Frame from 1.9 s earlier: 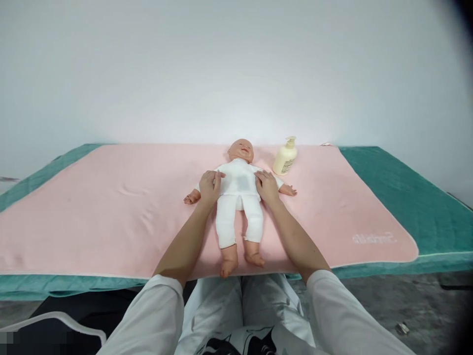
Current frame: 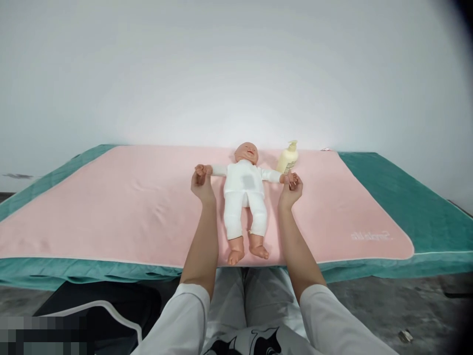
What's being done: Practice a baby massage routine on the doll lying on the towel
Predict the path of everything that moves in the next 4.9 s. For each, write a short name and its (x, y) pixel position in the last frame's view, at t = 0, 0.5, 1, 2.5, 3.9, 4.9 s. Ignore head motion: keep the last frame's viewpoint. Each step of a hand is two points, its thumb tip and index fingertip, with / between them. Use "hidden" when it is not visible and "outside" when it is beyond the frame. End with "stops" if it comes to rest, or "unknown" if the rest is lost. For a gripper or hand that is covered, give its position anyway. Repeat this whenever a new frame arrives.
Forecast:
left hand: (208, 171)/(202, 170) (246, 192)/(243, 177) (245, 194)/(247, 181) (195, 182)/(195, 184) (246, 194)/(246, 186) (202, 181)/(189, 181)
right hand: (287, 178)/(294, 175) (256, 189)/(255, 182) (253, 191)/(250, 186) (295, 183)/(297, 183) (255, 194)/(252, 188) (297, 182)/(296, 181)

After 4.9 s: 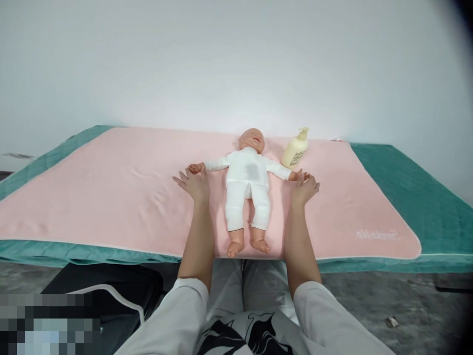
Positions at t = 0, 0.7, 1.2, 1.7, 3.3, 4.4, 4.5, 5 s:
left hand: (202, 168)/(189, 168) (198, 168)/(189, 168) (232, 171)/(228, 163) (247, 183)/(250, 174) (203, 166)/(189, 164) (230, 171)/(226, 160) (235, 173)/(231, 161) (246, 181)/(248, 174)
right hand: (303, 174)/(302, 173) (299, 173)/(306, 172) (270, 178)/(269, 172) (262, 182)/(256, 178) (295, 175)/(300, 172) (282, 176)/(284, 166) (274, 178)/(274, 169) (258, 185)/(257, 177)

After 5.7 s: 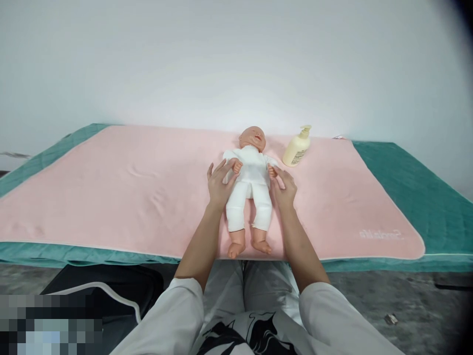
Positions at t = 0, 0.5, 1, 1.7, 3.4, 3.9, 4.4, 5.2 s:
left hand: (237, 173)/(234, 163) (198, 168)/(190, 162) (203, 168)/(188, 169) (239, 177)/(242, 165) (200, 166)/(190, 159) (240, 174)/(238, 163) (245, 179)/(250, 171) (205, 164)/(197, 158)
right hand: (274, 177)/(275, 169) (300, 176)/(308, 174) (302, 173)/(309, 171) (263, 181)/(257, 179) (301, 174)/(309, 169) (267, 181)/(262, 174) (259, 182)/(252, 181) (296, 172)/(303, 166)

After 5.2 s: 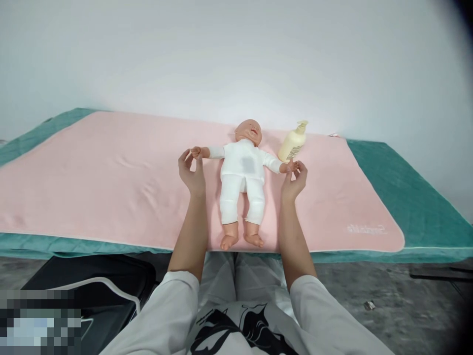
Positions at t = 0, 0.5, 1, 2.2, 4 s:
left hand: (199, 156)/(191, 150) (191, 158)/(192, 161) (189, 157)/(188, 152) (241, 172)/(247, 169) (203, 169)/(182, 164)
right hand: (291, 168)/(298, 162) (291, 168)/(299, 173) (298, 168)/(301, 167) (256, 176)/(250, 173) (292, 171)/(305, 166)

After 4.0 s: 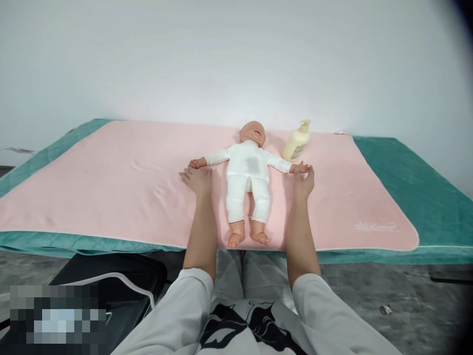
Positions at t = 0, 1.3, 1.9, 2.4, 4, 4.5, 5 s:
left hand: (209, 170)/(189, 166) (225, 141)/(215, 125) (226, 145)/(221, 134) (219, 131)/(205, 123) (218, 176)/(210, 166) (212, 151)/(191, 143) (223, 140)/(212, 125)

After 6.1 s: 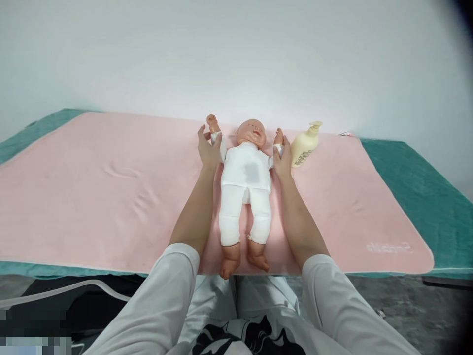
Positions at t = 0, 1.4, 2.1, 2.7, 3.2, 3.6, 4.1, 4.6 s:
left hand: (219, 135)/(205, 123) (212, 185)/(201, 171) (207, 160)/(189, 158) (219, 140)/(212, 123) (224, 145)/(223, 139) (225, 139)/(219, 129) (215, 139)/(193, 124) (212, 174)/(195, 163)
right hand: (275, 145)/(281, 131) (281, 194)/(286, 183) (287, 170)/(299, 161) (277, 146)/(277, 141) (276, 144)/(275, 142) (276, 145)/(277, 138) (289, 153)/(300, 143) (291, 181)/(288, 179)

